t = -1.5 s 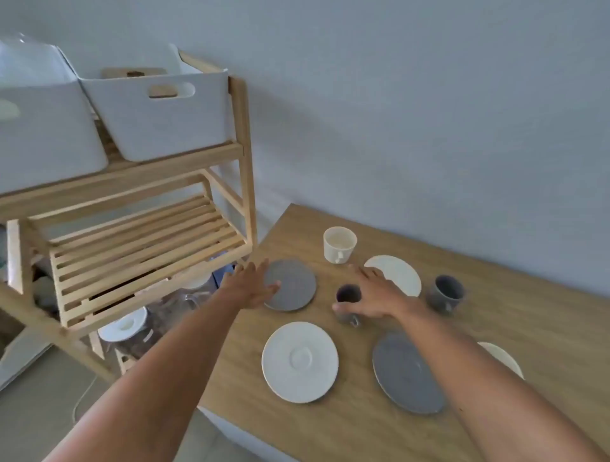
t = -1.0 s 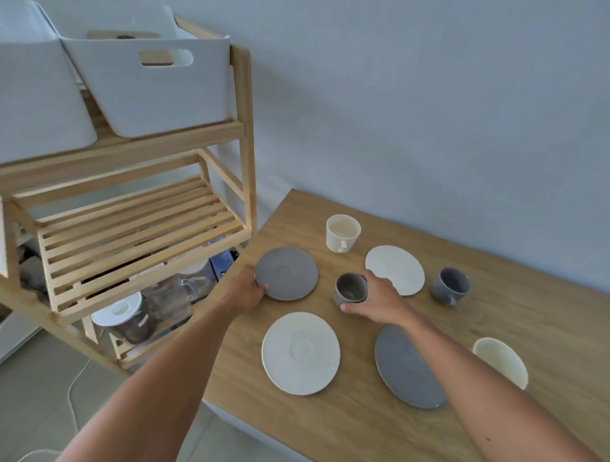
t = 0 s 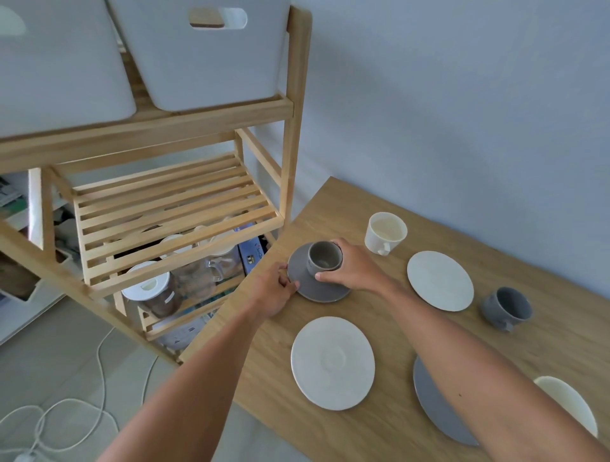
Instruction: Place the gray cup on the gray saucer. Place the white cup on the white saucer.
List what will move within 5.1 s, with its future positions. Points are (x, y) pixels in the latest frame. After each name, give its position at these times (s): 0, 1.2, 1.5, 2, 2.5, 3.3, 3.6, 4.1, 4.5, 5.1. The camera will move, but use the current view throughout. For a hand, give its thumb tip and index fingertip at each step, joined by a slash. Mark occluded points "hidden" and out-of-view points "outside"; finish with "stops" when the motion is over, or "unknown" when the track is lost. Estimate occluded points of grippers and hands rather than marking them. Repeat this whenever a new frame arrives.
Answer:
large white cup: (385, 233) (387, 235) (388, 262) (343, 353) (335, 358) (352, 364) stops
large gray cup: (506, 309) (506, 309) (506, 309) (506, 309) (506, 309) (506, 309) (506, 309) (510, 308) (526, 334) (474, 386)
left hand: (299, 281)/(291, 264) (301, 341)/(297, 340) (301, 340)/(296, 341) (300, 342)/(292, 343) (298, 343)/(290, 345) (410, 303)/(401, 273) (443, 325)/(434, 292) (429, 348)/(423, 342) (423, 349)/(420, 351) (424, 348)/(417, 348)
right hand: (314, 276)/(325, 245) (373, 245)/(396, 225) (374, 279)/(394, 242) (330, 379)/(348, 322) (318, 386)/(345, 326) (456, 344)/(495, 291) (497, 334)/(542, 294) (498, 317)/(518, 299) (516, 351)/(527, 320) (463, 408)/(474, 367)

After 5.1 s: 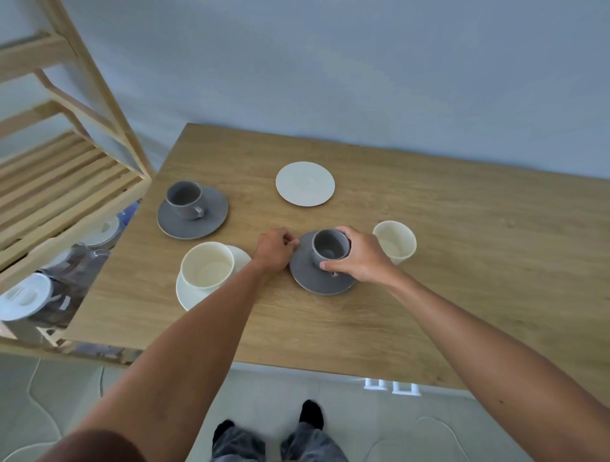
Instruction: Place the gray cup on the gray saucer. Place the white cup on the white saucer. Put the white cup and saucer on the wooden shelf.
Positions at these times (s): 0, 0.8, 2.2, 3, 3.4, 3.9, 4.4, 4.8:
small white cup: (394, 243) (394, 243) (313, 168) (308, 167) (308, 167) (306, 166) (307, 149) (294, 131)
small white saucer: (305, 184) (305, 184) (305, 184) (305, 184) (305, 184) (306, 184) (305, 168) (293, 155)
left hand: (296, 239)/(293, 243) (298, 229)/(295, 230) (284, 188)/(278, 182) (283, 187)/(277, 181) (284, 184)/(276, 172) (288, 184)/(281, 172) (287, 170)/(279, 153) (271, 160)/(262, 142)
right hand: (319, 266)/(327, 235) (341, 249)/(362, 202) (304, 181)/(316, 160) (307, 153)/(327, 141) (330, 187)/(337, 173) (322, 191)/(325, 174) (321, 176)/(328, 155) (312, 162)/(316, 139)

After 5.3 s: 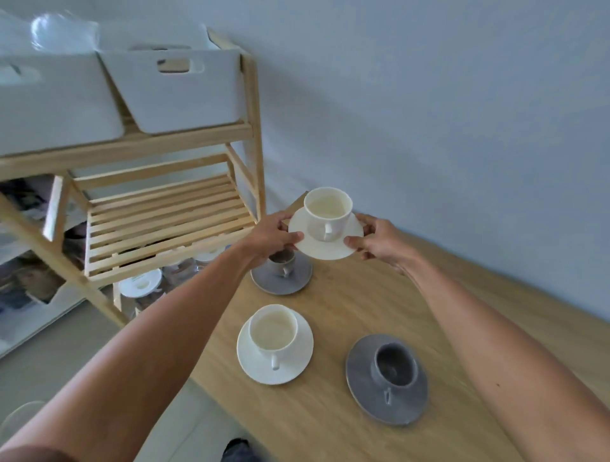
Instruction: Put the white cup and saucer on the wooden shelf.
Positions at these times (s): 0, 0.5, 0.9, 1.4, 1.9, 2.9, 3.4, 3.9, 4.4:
small white cup: (327, 211) (222, 195) (196, 196) (200, 188) (200, 179) stops
small white saucer: (325, 232) (224, 212) (200, 212) (202, 201) (203, 191) stops
left hand: (301, 238)/(301, 220) (201, 223)/(199, 204) (182, 222)/(180, 206) (189, 206)/(185, 194) (191, 194)/(186, 190) (180, 208)/(166, 190) (202, 217)/(185, 194) (243, 266)/(232, 241) (246, 325)/(237, 299)
right hand: (345, 243)/(352, 217) (241, 215)/(249, 195) (215, 213)/(220, 196) (214, 204)/(219, 191) (214, 193)/(221, 185) (207, 210)/(218, 187) (239, 214)/(255, 188) (308, 271)/(326, 245) (298, 339)/(313, 308)

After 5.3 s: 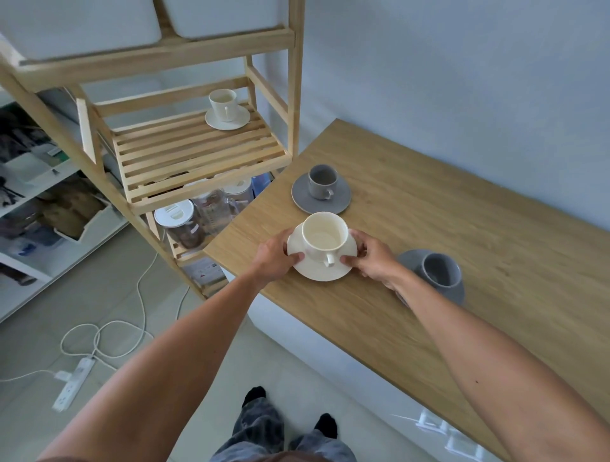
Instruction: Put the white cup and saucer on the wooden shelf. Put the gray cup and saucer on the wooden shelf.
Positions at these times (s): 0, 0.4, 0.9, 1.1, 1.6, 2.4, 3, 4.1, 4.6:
large white cup: (324, 237) (304, 208) (243, 161) (218, 141) (187, 135) (159, 118) (154, 118) stops
large white saucer: (322, 252) (304, 226) (248, 182) (223, 162) (193, 152) (166, 132) (161, 131) stops
left hand: (303, 253)/(296, 228) (283, 229)/(277, 206) (222, 187)/(215, 166) (198, 165)/(193, 146) (173, 154)/(165, 140) (149, 134)/(139, 130) (145, 136)/(132, 131) (220, 136)/(204, 117) (294, 149)/(285, 127)
right hand: (339, 259)/(343, 229) (320, 231)/(319, 207) (263, 187)/(259, 162) (239, 163)/(235, 138) (204, 151)/(202, 136) (177, 133)/(178, 123) (179, 131)/(180, 122) (262, 142)/(270, 110) (342, 161)/(355, 130)

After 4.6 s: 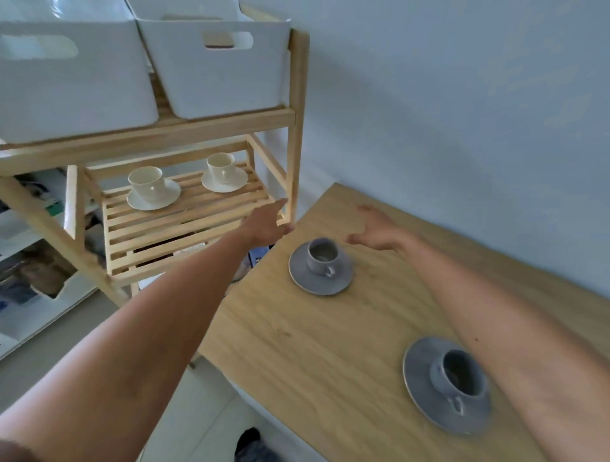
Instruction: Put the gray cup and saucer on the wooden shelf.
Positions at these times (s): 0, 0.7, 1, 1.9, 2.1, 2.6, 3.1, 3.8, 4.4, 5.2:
small gray cup: (322, 256) (323, 256) (323, 255) (252, 207) (243, 199) stops
small gray saucer: (321, 269) (321, 269) (321, 269) (255, 221) (246, 212) (241, 210) stops
left hand: (293, 225)/(283, 200) (305, 273)/(299, 251) (305, 274)/(302, 249) (237, 229)/(237, 209) (228, 220)/(226, 200) (226, 214)/(221, 196) (227, 213)/(221, 197) (224, 218)/(213, 199) (297, 246)/(281, 216) (429, 341)/(415, 295)
right hand: (344, 238)/(357, 203) (338, 282)/(344, 258) (335, 280)/(346, 251) (271, 229)/(277, 204) (261, 220)/(265, 198) (256, 213)/(256, 198) (256, 212)/(259, 195) (255, 222)/(265, 202) (337, 255)/(352, 217) (500, 375)/(521, 331)

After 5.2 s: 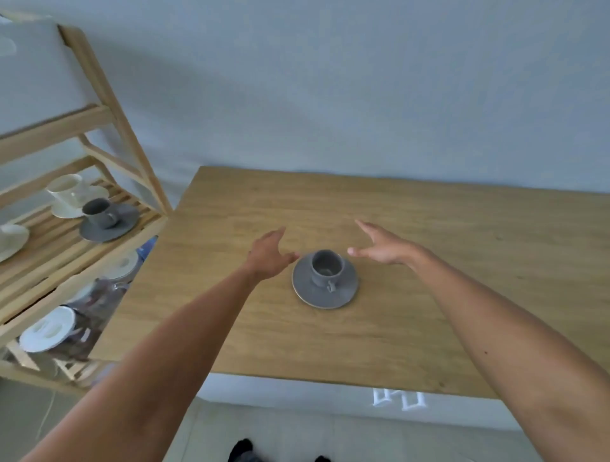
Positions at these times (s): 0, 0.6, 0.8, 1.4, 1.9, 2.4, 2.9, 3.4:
large gray cup: (327, 268) (327, 268) (326, 269) (307, 255) (223, 234) (109, 240) (55, 254) (31, 260)
large gray saucer: (325, 280) (326, 280) (325, 281) (306, 268) (224, 247) (113, 253) (60, 264) (39, 269)
left hand: (298, 253)/(281, 227) (309, 286)/(299, 260) (308, 284)/(300, 260) (290, 274)/(283, 251) (204, 254)/(197, 235) (89, 264)/(80, 244) (38, 277)/(22, 261) (18, 283)/(4, 269)
right hand: (347, 253)/(356, 219) (346, 289)/(351, 260) (343, 290)/(344, 263) (326, 274)/(330, 245) (244, 251)/(248, 222) (132, 250)/(132, 224) (83, 259)/(78, 235) (60, 261)/(48, 245)

